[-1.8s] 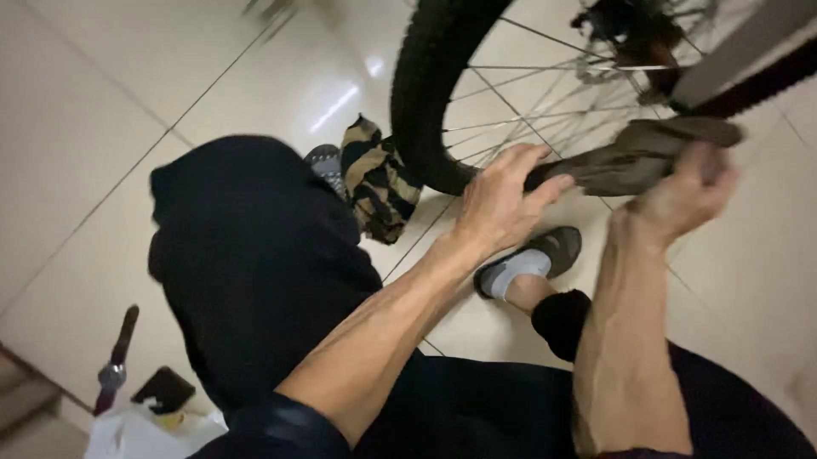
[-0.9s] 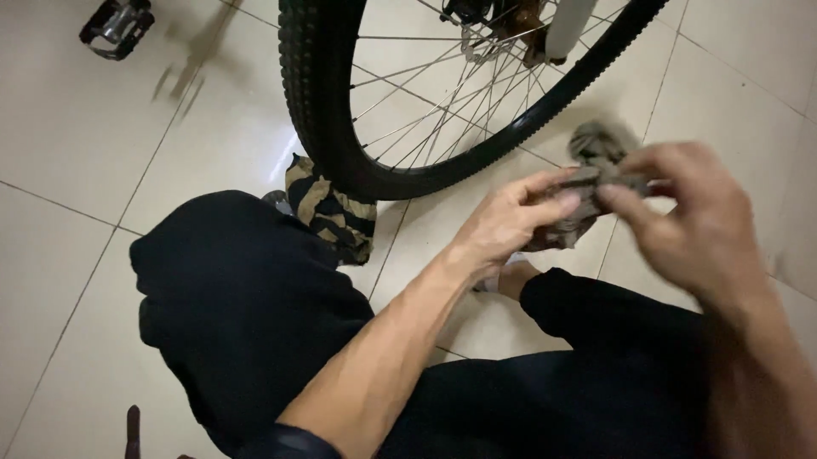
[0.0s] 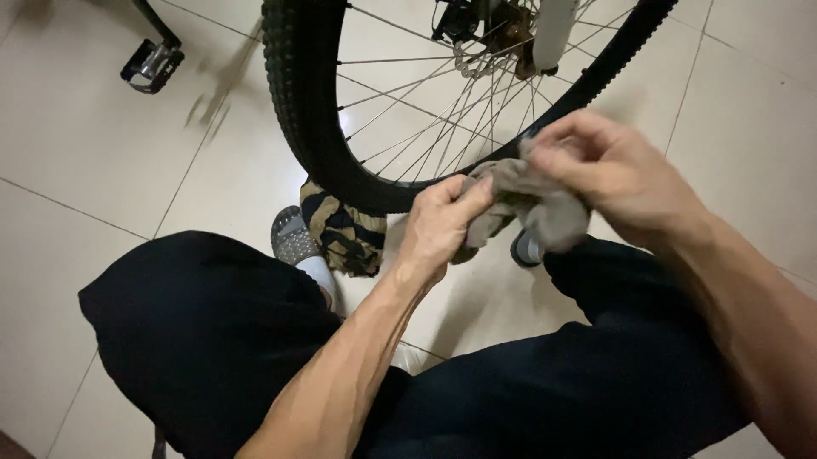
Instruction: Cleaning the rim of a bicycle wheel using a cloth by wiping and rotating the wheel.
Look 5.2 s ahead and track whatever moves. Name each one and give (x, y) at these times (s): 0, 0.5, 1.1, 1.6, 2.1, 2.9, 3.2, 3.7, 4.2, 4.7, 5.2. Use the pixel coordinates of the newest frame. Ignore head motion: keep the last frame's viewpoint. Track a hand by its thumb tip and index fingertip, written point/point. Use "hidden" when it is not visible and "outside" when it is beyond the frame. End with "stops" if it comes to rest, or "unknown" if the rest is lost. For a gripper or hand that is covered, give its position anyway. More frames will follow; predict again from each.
grey-brown cleaning cloth: (530, 204) (537, 208) (573, 210) (601, 209) (578, 172) (564, 169) (564, 205) (593, 154) (615, 181) (650, 37) (620, 22)
left hand: (490, 182)/(480, 211) (514, 225)/(516, 211) (557, 220)/(544, 209) (547, 193)/(543, 194) (546, 162)/(549, 161) (532, 183)/(533, 173) (557, 204)/(542, 194) (573, 160)/(569, 155) (554, 134)/(533, 121) (540, 26)/outside (561, 7)/outside
right hand: (539, 157)/(528, 151) (561, 218)/(533, 200) (565, 229)/(559, 222) (599, 190)/(592, 196) (629, 185)/(613, 162) (589, 186)/(571, 130) (585, 186)/(566, 157) (589, 181)/(604, 131) (619, 160)/(613, 148) outside outside

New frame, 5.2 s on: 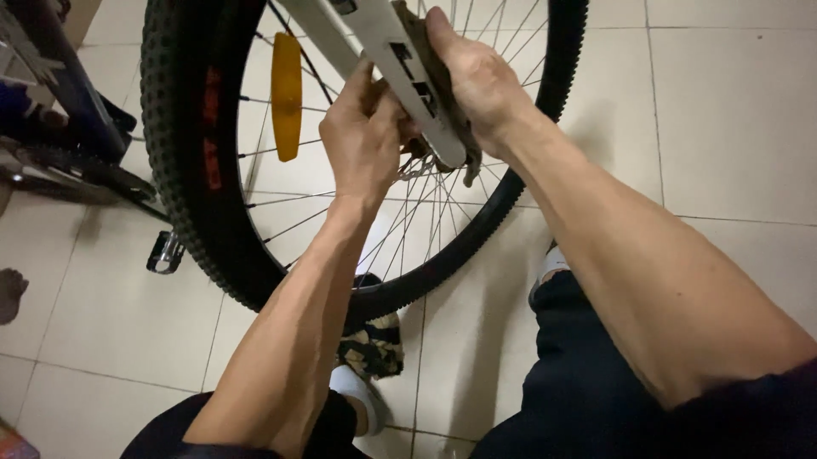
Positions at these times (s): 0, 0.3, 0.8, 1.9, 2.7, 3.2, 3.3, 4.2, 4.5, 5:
grey-brown cleaning cloth: (440, 87) (406, 115) (424, 156) (458, 172) (475, 154) (482, 161) (480, 164) (484, 162) (468, 172) (476, 162)
left hand: (396, 88)/(377, 49) (397, 118)/(366, 65) (418, 219)/(420, 201) (459, 227)/(446, 232) (448, 242)/(442, 220) (446, 187)/(443, 162) (441, 211)/(446, 188) (450, 225)/(458, 199) (447, 226)/(446, 205) (447, 240)/(453, 219)
right hand: (442, 16)/(404, 66) (435, 80)/(427, 87) (470, 159)/(479, 138) (509, 148)/(495, 122) (508, 126)/(497, 117) (514, 164)/(507, 155) (519, 159)/(510, 150) (515, 153)/(514, 142) (501, 171)/(492, 155) (506, 150)/(502, 138)

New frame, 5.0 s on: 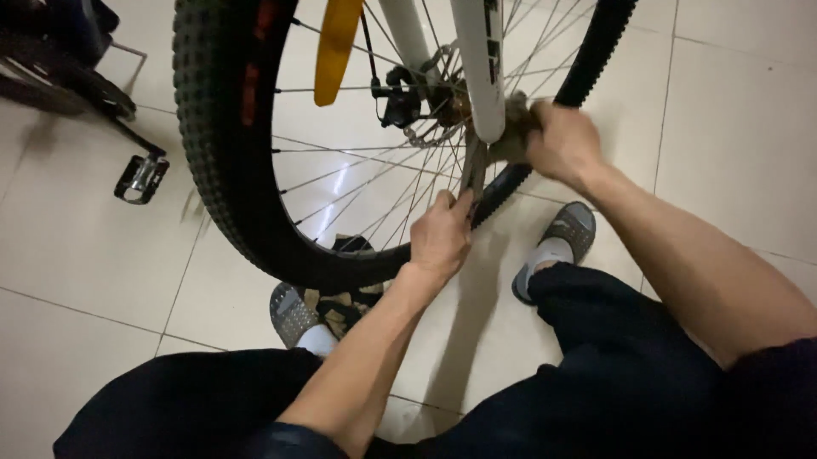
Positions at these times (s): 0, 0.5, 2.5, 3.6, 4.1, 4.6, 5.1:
grey-brown cleaning cloth: (503, 144) (500, 151) outside (418, 134) outside (447, 51) (541, 192)
left hand: (463, 220)/(471, 199) (455, 148)/(457, 141) outside (389, 185)/(407, 154) (437, 136)/(410, 85) (444, 88)/(493, 98) (289, 167)/(232, 120)
right hand: (535, 135)/(531, 123) (531, 158)/(529, 152) outside outside outside (471, 86)/(464, 63) (557, 200)/(557, 186)

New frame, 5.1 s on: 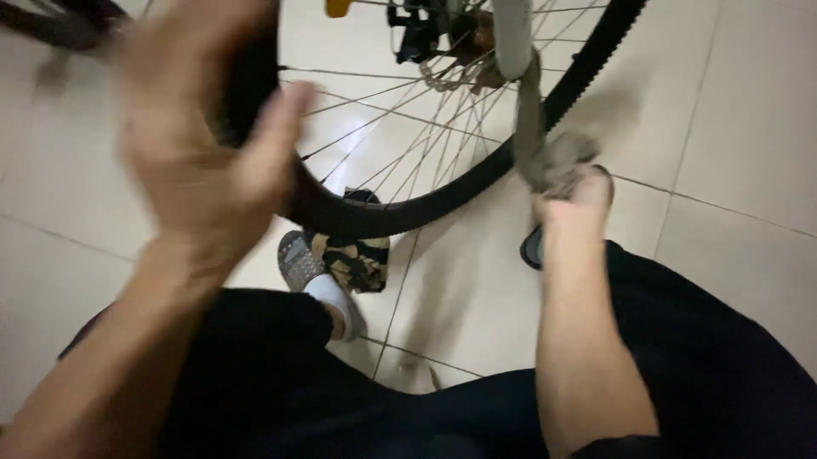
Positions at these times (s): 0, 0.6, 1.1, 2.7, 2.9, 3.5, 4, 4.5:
grey-brown cleaning cloth: (551, 153) (485, 150) outside hidden hidden (522, 183) (464, 181) (465, 178)
bicycle front wheel with black tire: (453, 38) (410, 50) (400, 38) (362, 95) (370, 88) (382, 94) (378, 91) (383, 77)
left hand: (308, 84)/(256, 12) (275, 201)/(249, 163) (288, 226)/(262, 188) (229, 106)/(209, 91) (226, 147)/(195, 102) (230, 149)/(211, 131) (239, 164)/(220, 145) (237, 169)/(222, 137)
right hand: (568, 160)/(568, 147) (516, 126)/(512, 106) (430, 15)/outside (456, 3)/(469, 33) (454, 18)/(468, 24) (541, 178)/(539, 164) (458, 199)/(463, 187) (460, 204)/(462, 186)

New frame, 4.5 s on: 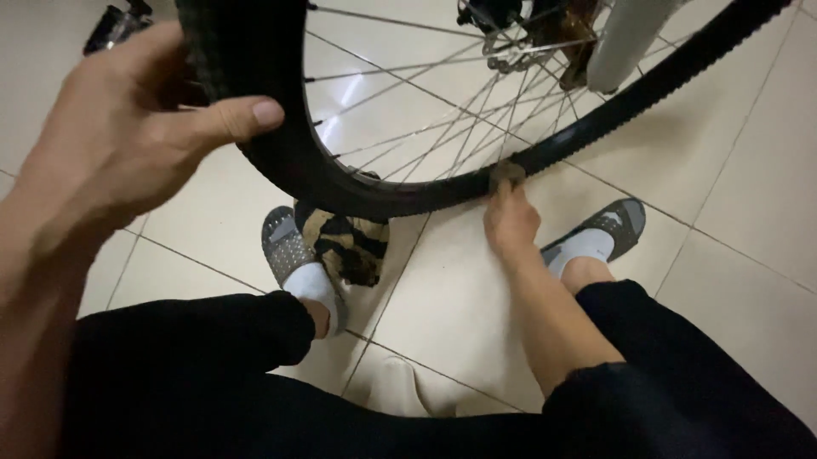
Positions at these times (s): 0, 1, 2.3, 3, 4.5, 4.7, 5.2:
grey-brown cleaning cloth: (507, 175) (518, 170) (494, 164) (481, 176) (434, 188) (445, 182) (421, 185)
bicycle front wheel with black tire: (523, 28) (523, 32) (527, 41) (521, 41) (522, 53) stops
left hand: (267, 121)/(253, 72) (269, 123)/(248, 76) (265, 109)/(242, 65) (262, 112)/(249, 73) (286, 103)/(263, 78) (283, 99)/(259, 88) (283, 109)/(261, 92)
right hand: (495, 203)/(502, 183) (510, 186)/(514, 178) (490, 170)/(490, 165) (478, 190)/(479, 187) (435, 193)/(433, 184) (448, 191)/(442, 177) (425, 191)/(418, 182)

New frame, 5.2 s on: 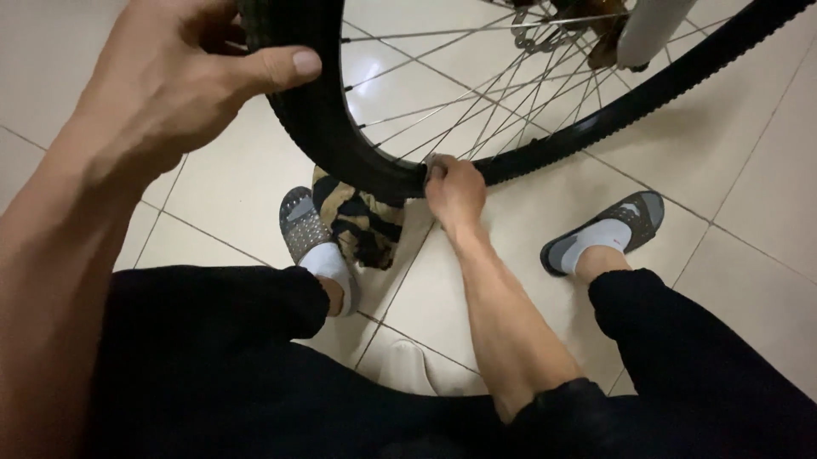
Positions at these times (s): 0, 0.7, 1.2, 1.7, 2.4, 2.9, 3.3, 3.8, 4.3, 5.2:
grey-brown cleaning cloth: (435, 166) (426, 175) (420, 185) (416, 167) (417, 169) (445, 169) (460, 164) (484, 177) (480, 165) (524, 153)
bicycle front wheel with black tire: (555, 15) (573, 2) (581, 6) (573, 9) (572, 13) (577, 13) (578, 12) (579, 19) (583, 13) (582, 10)
left hand: (312, 66)/(291, 49) (303, 71)/(286, 38) (311, 64)/(297, 24) (316, 69)/(303, 27) (309, 66)/(293, 24) (303, 53)/(292, 20) (301, 59)/(296, 23) (308, 57)/(297, 17) (303, 56)/(294, 20) (306, 62)/(294, 26)
right hand: (439, 171)/(433, 164) (434, 182)/(432, 169) (428, 161)/(420, 159) (421, 169)/(417, 159) (429, 182)/(420, 171) (452, 181)/(443, 160) (459, 182)/(451, 158) (492, 197)/(488, 173) (482, 191)/(480, 168) (527, 164)/(522, 147)

